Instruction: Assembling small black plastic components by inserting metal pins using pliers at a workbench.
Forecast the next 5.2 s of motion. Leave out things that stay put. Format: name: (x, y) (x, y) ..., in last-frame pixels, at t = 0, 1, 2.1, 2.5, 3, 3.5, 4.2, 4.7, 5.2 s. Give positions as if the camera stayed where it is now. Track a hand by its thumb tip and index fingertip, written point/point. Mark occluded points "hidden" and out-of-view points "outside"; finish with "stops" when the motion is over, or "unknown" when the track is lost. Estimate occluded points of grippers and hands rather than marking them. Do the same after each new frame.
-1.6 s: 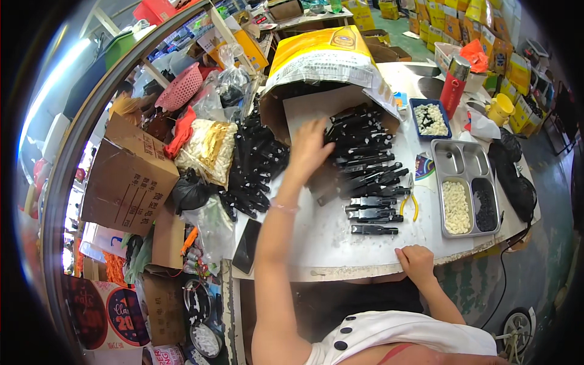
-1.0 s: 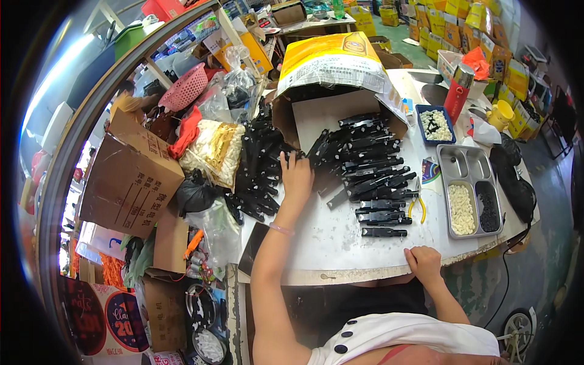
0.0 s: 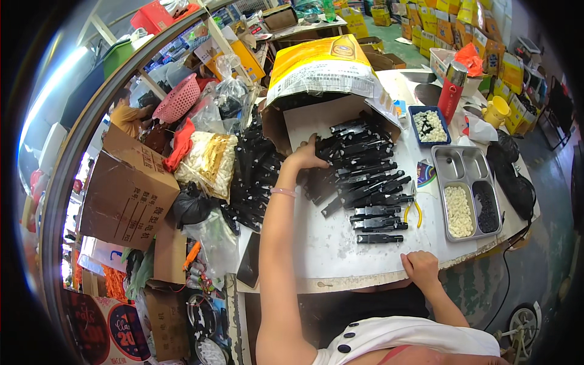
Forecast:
yellow-handled pliers: (413, 210) (413, 210) (413, 210) (413, 210) (413, 210) (413, 210) (421, 194) (430, 218) (384, 256)
black plastic clip: hidden hidden hidden (335, 119) (323, 141) (305, 174) (351, 267) (366, 247) (358, 244)
black plastic clip: (317, 146) (310, 158) stops
left hand: (325, 168)/(314, 139) (361, 135)/(353, 115) (323, 158)/(319, 145) (331, 130)/(330, 115) (353, 136)/(349, 114) (317, 162)/(312, 152) (355, 267)/(360, 256) (371, 250)/(371, 238) (358, 248)/(357, 235)
right hand: (403, 257)/(411, 263) (402, 258)/(409, 265) (401, 257)/(408, 264) (402, 257)/(410, 264) (406, 305)/(399, 309) (493, 291)/(490, 299) (424, 206)/(427, 205) (441, 227)/(435, 236) (388, 265)/(381, 259)

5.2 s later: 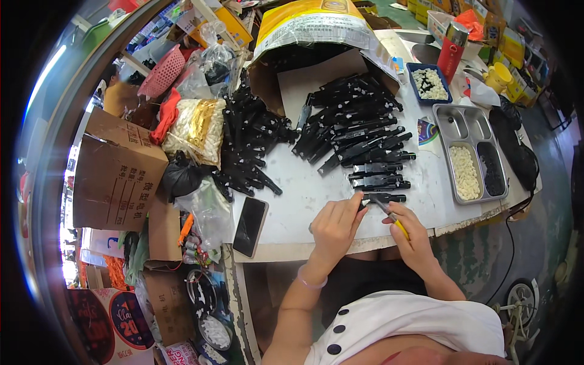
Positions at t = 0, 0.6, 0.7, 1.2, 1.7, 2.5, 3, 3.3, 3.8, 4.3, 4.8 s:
yellow-handled pliers: (391, 216) (369, 259) (369, 256) (429, 216) (440, 212) (390, 234) (417, 222) (429, 217) (402, 194) (386, 212) (364, 256)
black plastic clip: (362, 203) (344, 259) (346, 256) hidden hidden hidden hidden hidden hidden hidden hidden
black plastic clip: (385, 198) (385, 198) (385, 198) (385, 198) (380, 200) (365, 229) hidden hidden hidden hidden hidden
black plastic clip: hidden hidden hidden hidden hidden hidden hidden (367, 159) (372, 178) (359, 199) (325, 264)
left hand: (362, 207)/(360, 193) (345, 256)/(351, 253) (343, 256)/(353, 257) (321, 270)/(325, 267) (391, 211)/(396, 197) (369, 231)/(368, 226) (340, 260)/(343, 248) (380, 158)/(380, 142) (376, 181)/(375, 168) (361, 202)/(358, 193) (322, 270)/(325, 266)
right hand: (394, 226)/(387, 220) (367, 265)/(376, 261) (368, 264)/(376, 260) (430, 225)/(416, 231) (438, 222)/(425, 226) (383, 242)/(390, 238) (405, 232)/(403, 235) (421, 223)/(415, 227) (395, 201)/(399, 196) (380, 218)/(386, 218) (363, 263)/(366, 257)

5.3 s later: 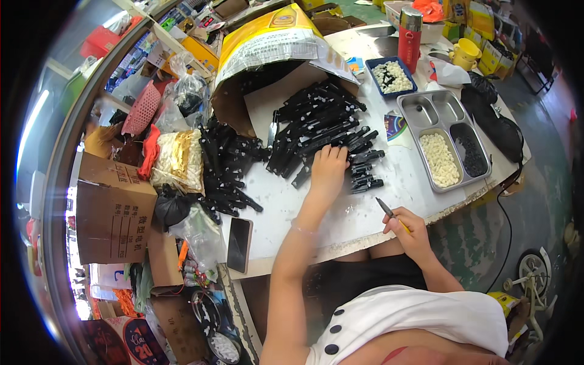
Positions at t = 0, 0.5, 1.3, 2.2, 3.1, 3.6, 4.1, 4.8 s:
yellow-handled pliers: (392, 215) (371, 195) (348, 266) (384, 205) (398, 211) (386, 205) (360, 248) (372, 237)
black plastic clip: (345, 162) (340, 182) (317, 273) hidden hidden hidden hidden hidden
black plastic clip: hidden hidden (349, 182) (358, 194) hidden hidden hidden hidden
black plastic clip: (364, 187) (364, 187) (364, 187) (364, 187) (364, 187) (353, 195) (338, 249) (335, 242)
left hand: (346, 163)/(346, 151) (347, 186)/(341, 169) (314, 280)/(317, 273) (366, 199)/(360, 185) (367, 216)/(369, 200) (357, 198)/(357, 187) (339, 246)/(346, 248) (342, 240)/(336, 228)
right hand: (391, 220)/(387, 232) (370, 200)/(370, 200) (350, 271)/(354, 263) (382, 212)/(386, 210) (397, 220)/(394, 227) (384, 211)/(386, 211) (358, 251)/(368, 248) (366, 245)/(376, 241)

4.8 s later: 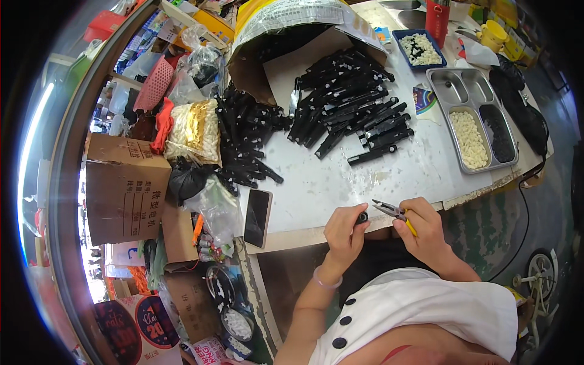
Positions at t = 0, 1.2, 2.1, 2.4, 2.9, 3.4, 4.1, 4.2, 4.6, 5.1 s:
yellow-handled pliers: (400, 215) (391, 206) (392, 208) (417, 195) (436, 173) (421, 179) (388, 188) (388, 190) (370, 243) (435, 182)
black plastic clip: (360, 218) (366, 197) (364, 213) hidden hidden hidden hidden hidden hidden hidden
black plastic clip: (372, 155) (372, 155) (372, 155) (372, 155) (371, 154) (384, 171) (362, 181) (360, 184) (337, 258) hidden
left hand: (368, 217)/(362, 204) (374, 198)/(368, 187) (368, 203)/(373, 213) (337, 258)/(343, 252) (394, 172)/(393, 149) (387, 175)/(384, 165) (365, 181)/(359, 163) (365, 186)/(359, 170) (335, 261)/(340, 256) (406, 145)/(409, 131)
right hand: (393, 224)/(403, 221) (389, 220)/(398, 220) (392, 213)/(399, 210) (411, 206)/(412, 207) (433, 183)/(426, 196) (421, 184)/(418, 193) (387, 195)/(391, 193) (386, 198)/(391, 196) (373, 251)/(378, 242) (431, 191)/(426, 198)

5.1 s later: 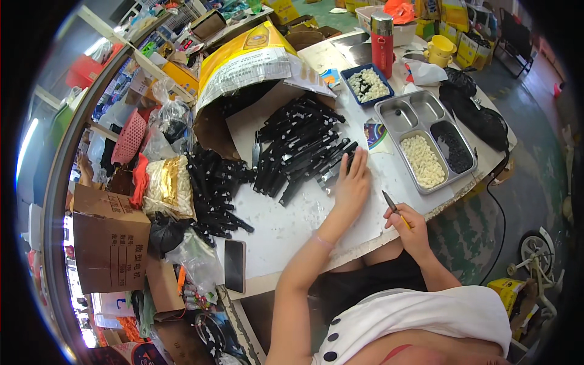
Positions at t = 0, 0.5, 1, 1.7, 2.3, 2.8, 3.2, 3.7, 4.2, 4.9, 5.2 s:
yellow-handled pliers: (394, 209) (379, 202) (363, 212) (359, 233) (370, 199) (350, 213) (329, 262) (355, 169) (357, 195) (355, 216) (352, 246)
black plastic clip: (349, 178) (347, 195) (336, 206) hidden hidden hidden hidden hidden hidden hidden hidden
black plastic clip: hidden hidden (343, 172) (343, 172) (328, 177) (321, 210) (309, 296) hidden hidden hidden hidden
black plastic clip: hidden hidden hidden hidden hidden hidden hidden (277, 152) (279, 149) (327, 214) (325, 252)
left hand: (364, 179)/(365, 166) (356, 200)/(350, 188) (342, 208)/(338, 197) (312, 280)/(316, 269) (334, 180)/(327, 167) (325, 213)/(321, 205) (305, 292)/(310, 290) (291, 158)/(284, 142) (284, 153)/(280, 145) (332, 215)/(325, 204) (327, 247)/(333, 249)
right hand: (390, 218)/(388, 225) (380, 209)/(382, 210) (361, 218)/(367, 218) (355, 243)/(359, 243) (369, 206)/(373, 205) (346, 219)/(353, 215) (333, 269)/(337, 260) (349, 175)/(351, 183) (355, 205)/(356, 209) (353, 225)/(357, 220) (349, 251)/(356, 245)

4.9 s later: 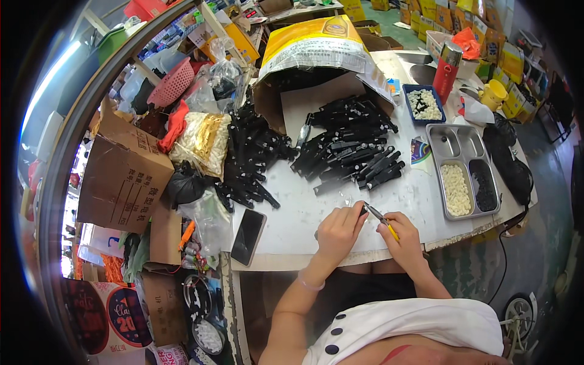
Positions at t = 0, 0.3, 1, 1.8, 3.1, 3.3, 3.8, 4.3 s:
yellow-handled pliers: (383, 221) (371, 249) (405, 231) (422, 212) (360, 270) (386, 245) (409, 239) (399, 205)
black plastic clip: (360, 212) (346, 248) hidden hidden hidden hidden hidden hidden
black plastic clip: hidden hidden (384, 162) (384, 192) (331, 277) hidden hidden hidden
black plastic clip: hidden hidden hidden hidden (374, 169) (374, 169) (379, 161) (377, 194)
left hand: (363, 214)/(361, 201) (349, 243)/(354, 247) (394, 181)/(397, 166) (383, 200)/(382, 188) (328, 277)/(331, 276) (322, 279)/(324, 265) (388, 170)/(391, 162) (381, 199)/(381, 182)
right hand: (380, 229)/(383, 226) (367, 253)/(374, 249) (405, 239)/(399, 252) (420, 218)/(415, 229) (361, 276)/(367, 270) (383, 251)/(382, 253) (406, 242)/(403, 247) (397, 213)/(399, 213)

